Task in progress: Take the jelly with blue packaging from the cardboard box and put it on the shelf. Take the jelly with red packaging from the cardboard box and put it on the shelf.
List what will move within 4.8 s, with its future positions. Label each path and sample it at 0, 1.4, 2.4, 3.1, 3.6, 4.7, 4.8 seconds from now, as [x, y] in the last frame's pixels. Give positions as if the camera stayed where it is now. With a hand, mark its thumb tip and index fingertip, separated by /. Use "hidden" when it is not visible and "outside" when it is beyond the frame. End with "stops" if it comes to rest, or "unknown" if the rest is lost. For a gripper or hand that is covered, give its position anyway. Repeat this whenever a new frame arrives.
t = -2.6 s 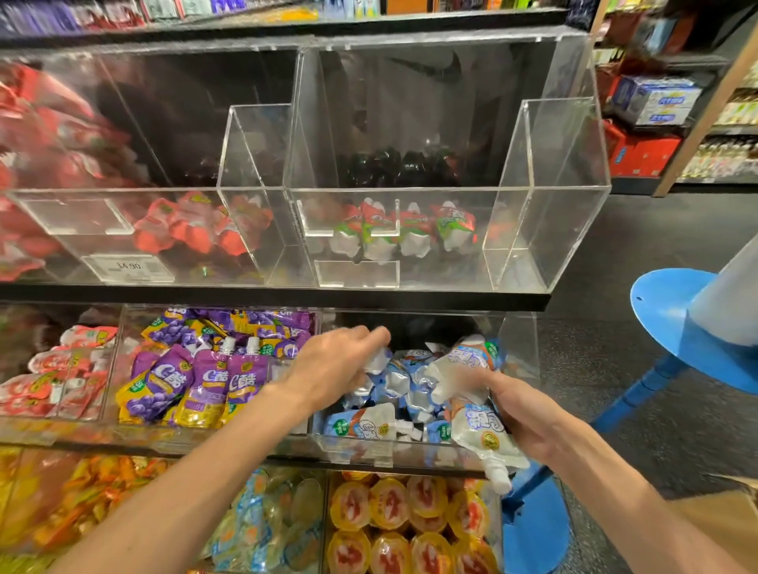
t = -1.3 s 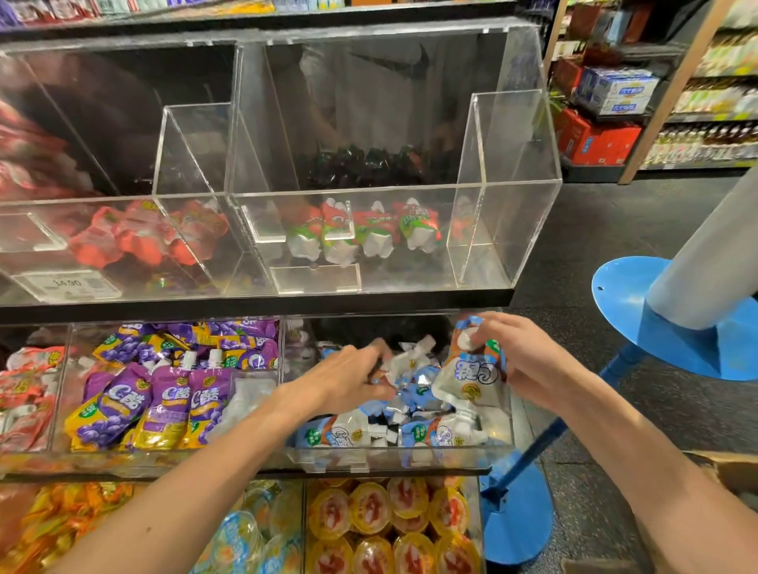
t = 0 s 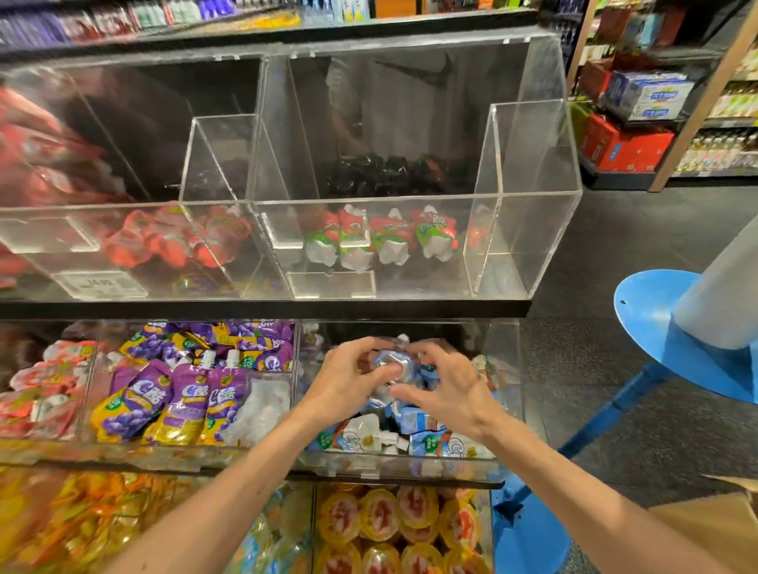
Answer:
blue and white jelly pouch: hidden hidden hidden hidden outside outside [713, 543]
red jelly pouch: hidden hidden hidden hidden hidden [743, 546] [651, 537]
red jelly pouch: hidden hidden hidden hidden hidden outside [719, 560]
left hand: [402, 364]/[403, 347] outside outside outside outside outside [691, 518]/[713, 557]
right hand: [389, 388]/[403, 345] outside outside outside outside outside outside/[696, 468]

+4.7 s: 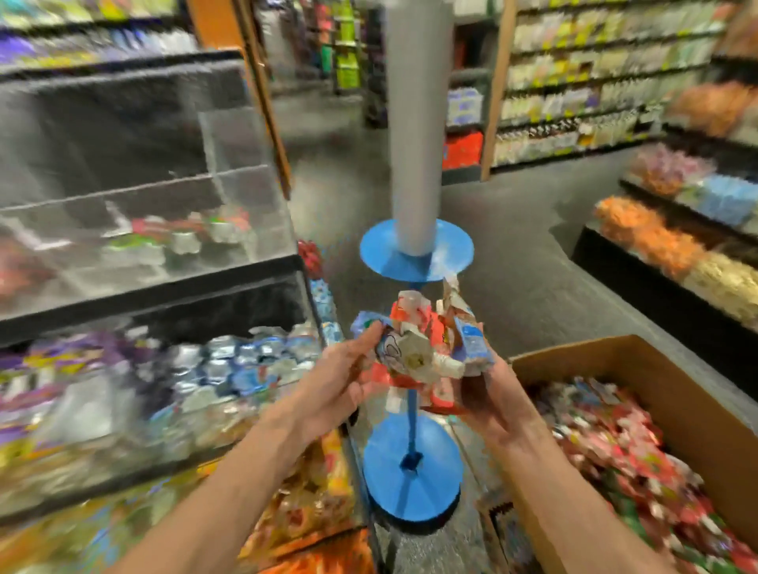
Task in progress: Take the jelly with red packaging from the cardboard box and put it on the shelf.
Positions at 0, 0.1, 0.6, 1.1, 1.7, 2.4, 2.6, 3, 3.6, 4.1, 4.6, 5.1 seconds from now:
blue and white jelly pouch: [400, 346] [351, 352] [249, 385] [220, 333] [281, 323] hidden hidden hidden hidden hidden hidden hidden
blue and white jelly pouch: [465, 331] [416, 334] [313, 353] [325, 304] [341, 322] [266, 333] [239, 331] [220, 333] [258, 343] hidden hidden hidden
red jelly pouch: [406, 361] [355, 376] [261, 410] [285, 338] [299, 348] [238, 387] [231, 386] [257, 355] [253, 343] [150, 392] outside outside
red jelly pouch: [438, 367] [391, 372] [299, 408] [317, 343] [330, 359] [271, 380] [268, 381] [287, 363] [283, 344] [175, 377] outside outside
left hand: [388, 330]/[398, 345] [333, 340]/[357, 361] [225, 370]/[257, 389] [205, 327]/[214, 337] [274, 330]/[284, 312] [260, 310]/[249, 337] [224, 321]/[235, 328] [207, 321]/[211, 335] [245, 315]/[229, 334] [145, 359]/[159, 373] outside outside
right hand: [461, 340]/[429, 327] [404, 332]/[375, 324] [314, 356]/[276, 357] [311, 310]/[298, 308] [339, 327]/[304, 326] [273, 318]/[243, 337] [282, 310]/[240, 339] [292, 315]/[280, 337] [281, 304]/[273, 319] [168, 343]/[140, 357] outside outside

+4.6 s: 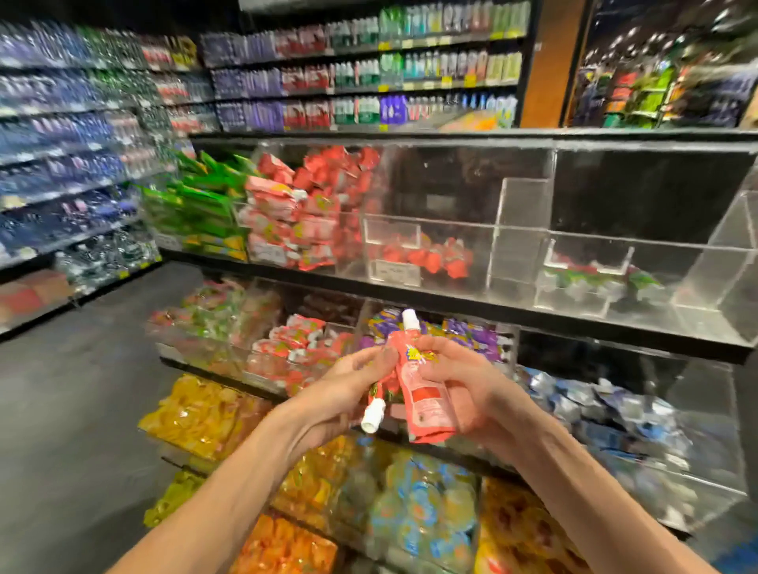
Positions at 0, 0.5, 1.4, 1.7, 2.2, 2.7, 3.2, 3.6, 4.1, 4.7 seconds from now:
red jelly pouch: [383, 385] [338, 257] [405, 155] [406, 159] [398, 165] [400, 166] [450, 172] [480, 200] [481, 214] [482, 231]
red jelly pouch: [423, 388] [457, 293] [478, 218] [476, 249] stops
left hand: [409, 354]/[411, 356] [354, 246]/[345, 241] [392, 139]/[395, 130] [402, 149]/[405, 134] [401, 158]/[400, 141] [401, 161]/[401, 142] [453, 179]/[453, 168] [478, 197]/[487, 201] unknown
right hand: [409, 392]/[405, 352] [440, 253]/[444, 255] [470, 212]/[470, 212] [459, 230]/[465, 228] [449, 248]/[464, 241] [440, 262]/[451, 248] [454, 199]/[469, 197] [480, 214]/[491, 215] unknown

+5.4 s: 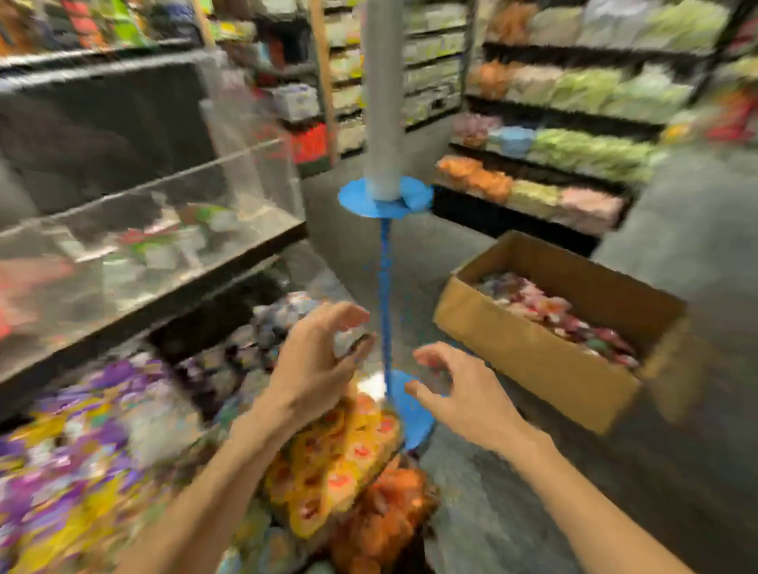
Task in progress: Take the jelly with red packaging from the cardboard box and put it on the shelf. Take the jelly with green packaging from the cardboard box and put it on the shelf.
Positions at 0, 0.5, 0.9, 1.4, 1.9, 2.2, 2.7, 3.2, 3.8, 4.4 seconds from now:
red jelly pouch: hidden hidden hidden [567, 393] [563, 406] [568, 386] [527, 342] [533, 317] [573, 273] [545, 223]
green and red jelly pouch: hidden hidden hidden hidden hidden hidden hidden [552, 319] [594, 278] [543, 224]
green and red jelly pouch: hidden hidden hidden hidden hidden hidden hidden hidden [613, 283] [555, 225]
green and red jelly pouch: hidden hidden hidden [581, 409] [581, 409] [569, 404] [560, 388] [565, 389] [608, 316] [545, 246]
left hand: [371, 339]/[370, 328] [616, 332]/[615, 330] [591, 323]/[587, 324] [565, 391]/[572, 386] [568, 400]/[570, 398] [570, 375]/[577, 374] [536, 339]/[528, 337] [549, 312]/[540, 324] [587, 272]/[588, 282] [539, 220]/[543, 225]
right hand: [406, 389]/[412, 362] [641, 351]/[640, 345] [637, 358]/[632, 361] [603, 391]/[609, 387] [587, 388]/[600, 393] [578, 385]/[583, 386] [558, 362]/[564, 367] [570, 367]/[571, 368] [610, 293]/[614, 291] [549, 219]/[524, 223]

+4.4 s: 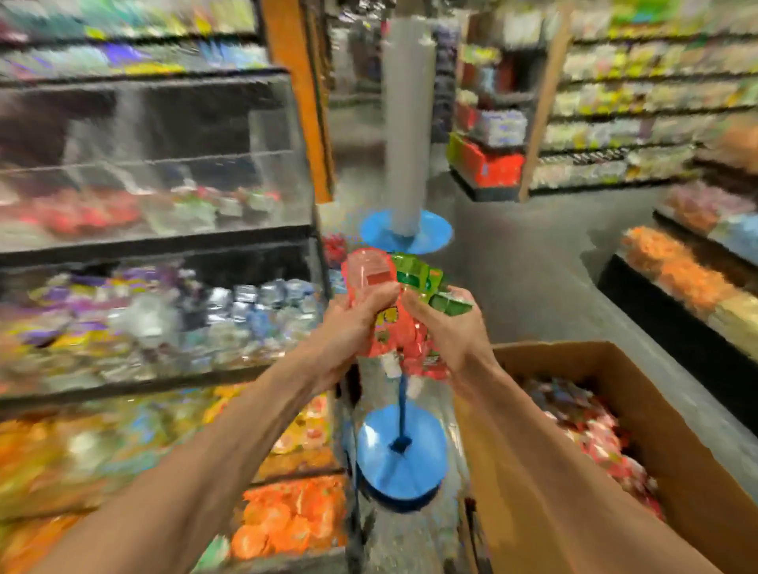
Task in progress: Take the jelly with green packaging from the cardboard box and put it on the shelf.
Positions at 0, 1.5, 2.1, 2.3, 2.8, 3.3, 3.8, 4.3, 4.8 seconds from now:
red jelly pouch: [371, 296] outside outside outside outside hidden hidden hidden hidden
green and red jelly pouch: [406, 302] outside outside outside outside outside [141, 98] [228, 135] [277, 173]
green and red jelly pouch: [424, 310] outside outside outside outside outside [164, 63] [209, 47] [233, 67]
green and red jelly pouch: [441, 334] outside outside outside [6, 148] [39, 162] [199, 87] [238, 68] [263, 87]
left hand: [398, 295]/[407, 303] outside outside outside/[10, 188] outside outside [96, 74]/[114, 68] [232, 142]/[236, 127] [269, 165]/[283, 170]
right hand: [394, 296]/[403, 293] outside outside outside outside outside [134, 40]/[166, 61] [184, 22]/[202, 37] [211, 46]/[230, 53]

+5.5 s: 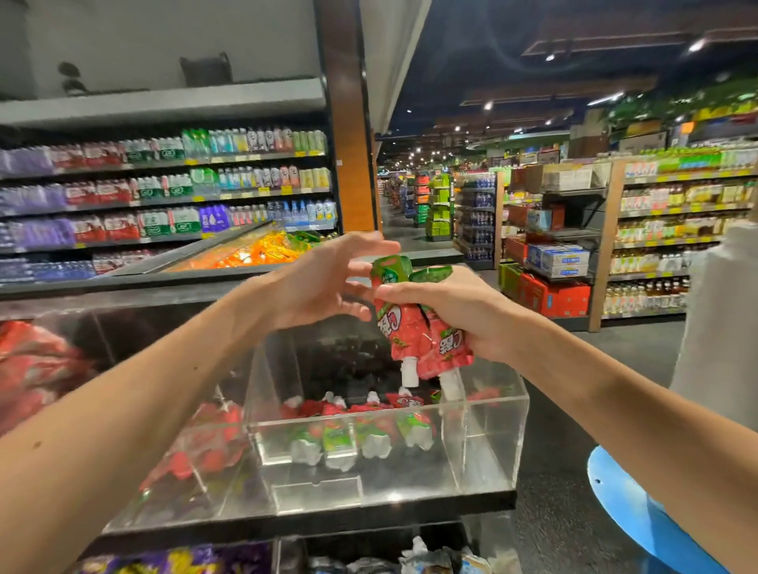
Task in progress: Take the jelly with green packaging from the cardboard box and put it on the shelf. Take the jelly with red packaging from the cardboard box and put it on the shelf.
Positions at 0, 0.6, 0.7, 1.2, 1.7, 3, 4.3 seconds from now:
green and red jelly pouch: [403, 317] [308, 353] [316, 365] [321, 422] [325, 421] hidden hidden
green and red jelly pouch: [445, 331] [368, 340] [369, 347] [356, 393] [355, 408] hidden hidden
left hand: [390, 247]/[405, 254] [324, 342]/[319, 319] [333, 377]/[325, 343] [333, 434]/[324, 399] [326, 422]/[327, 391] outside outside
right hand: [374, 295]/[385, 305] [337, 290]/[348, 303] [338, 314]/[347, 311] [353, 399]/[348, 381] [360, 405]/[363, 393] unknown

